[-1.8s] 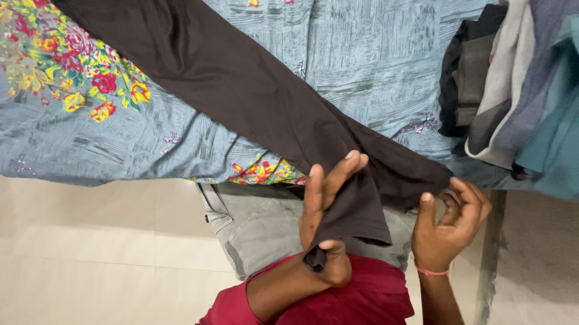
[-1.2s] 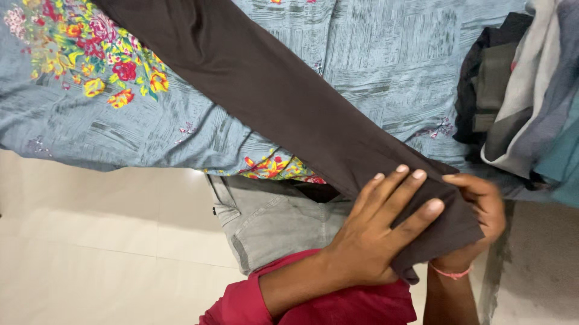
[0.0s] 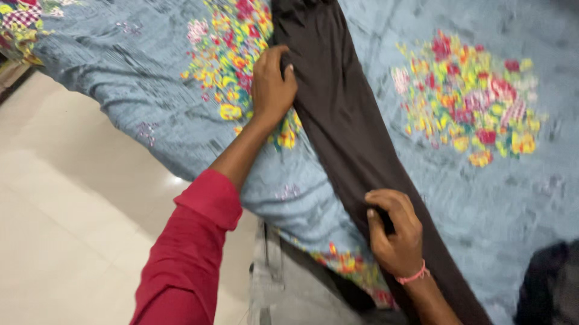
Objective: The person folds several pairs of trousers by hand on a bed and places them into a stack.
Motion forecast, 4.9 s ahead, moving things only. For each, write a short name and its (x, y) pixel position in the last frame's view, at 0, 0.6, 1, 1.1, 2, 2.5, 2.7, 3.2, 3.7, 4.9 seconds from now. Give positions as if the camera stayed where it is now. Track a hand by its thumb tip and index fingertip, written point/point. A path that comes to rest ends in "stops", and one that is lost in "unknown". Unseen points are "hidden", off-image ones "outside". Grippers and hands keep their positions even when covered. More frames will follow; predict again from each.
dark brown drawstring trousers: (362, 153) (349, 140) (344, 140) (343, 140) (350, 130) (344, 119) (349, 120) (350, 135) (351, 147) (380, 209)
left hand: (294, 66)/(288, 47) (288, 30)/(277, 22) (292, 27)/(282, 20) (297, 26)/(286, 13) (316, 44)/(307, 15) (318, 53)/(307, 32) (319, 53)/(310, 31) (315, 49)/(310, 25) (402, 233)/(423, 215) outside
right hand: (374, 208)/(373, 198) (321, 15)/outside (316, 20)/(310, 2) (314, 22)/outside outside outside outside (370, 145)/(366, 134) outside outside

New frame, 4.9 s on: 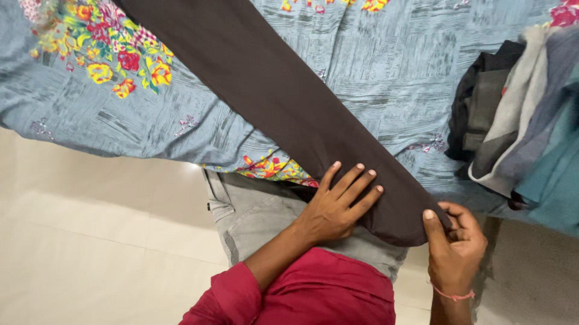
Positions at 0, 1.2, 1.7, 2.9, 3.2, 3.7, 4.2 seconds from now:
dark brown drawstring trousers: (276, 90) (269, 108) (231, 74) (228, 61) (237, 66) (289, 104) (250, 83)
left hand: (360, 210)/(379, 189) (352, 232)/(381, 206) (278, 142)/(270, 123) (296, 184)/(298, 163) (310, 195)/(312, 176) (384, 243)/(384, 231) (299, 163)/(297, 146)
right hand: (429, 216)/(438, 207) (444, 224)/(443, 218) (318, 116)/(327, 79) (339, 152)/(355, 128) (346, 141)/(361, 139) (435, 179)/(433, 162) (390, 132)/(370, 115)

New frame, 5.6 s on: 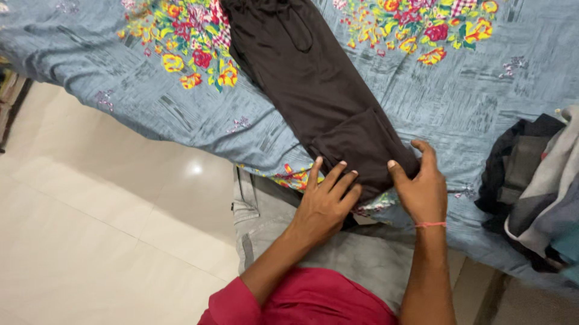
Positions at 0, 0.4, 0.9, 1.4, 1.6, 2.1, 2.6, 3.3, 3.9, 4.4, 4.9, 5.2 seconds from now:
dark brown drawstring trousers: (321, 95) (354, 139) (327, 106) (328, 102) (328, 105) (331, 111) (347, 168) (334, 142) (338, 139) (340, 141) (347, 162) (389, 201)
left hand: (350, 206)/(360, 185) (378, 242)/(393, 223) (331, 150)/(311, 125) (346, 196)/(344, 169) (336, 207)/(347, 188) (326, 198)/(339, 181) (305, 230)/(321, 209) (293, 124)/(279, 104) (337, 154)/(331, 120) (333, 154)/(326, 123) (308, 170)/(279, 148) (332, 205)/(346, 199)
right hand: (394, 164)/(418, 144) (466, 209)/(476, 188) (393, 143)/(402, 127) (364, 162)/(373, 139) (390, 173)/(385, 148) (406, 177)/(397, 160) (418, 222)/(427, 204) (360, 101)/(383, 77) (336, 136)/(347, 97) (353, 150)/(376, 142) (365, 174)/(375, 139) (419, 214)/(428, 167)

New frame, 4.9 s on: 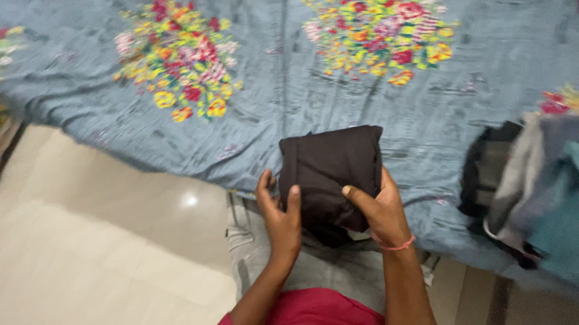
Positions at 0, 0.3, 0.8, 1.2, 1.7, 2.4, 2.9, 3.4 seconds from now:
dark brown drawstring trousers: (330, 179) (371, 212) outside outside outside hidden hidden hidden
left hand: (296, 188)/(269, 170) (320, 219)/(334, 213) outside outside (432, 157)/(437, 116) (306, 132)/(295, 105) (306, 131)/(295, 104) (308, 130)/(298, 101)
right hand: (347, 189)/(355, 156) (396, 222)/(401, 179) outside outside (451, 229)/(474, 198) (376, 176)/(386, 148) (375, 175)/(385, 148) (371, 171)/(383, 144)

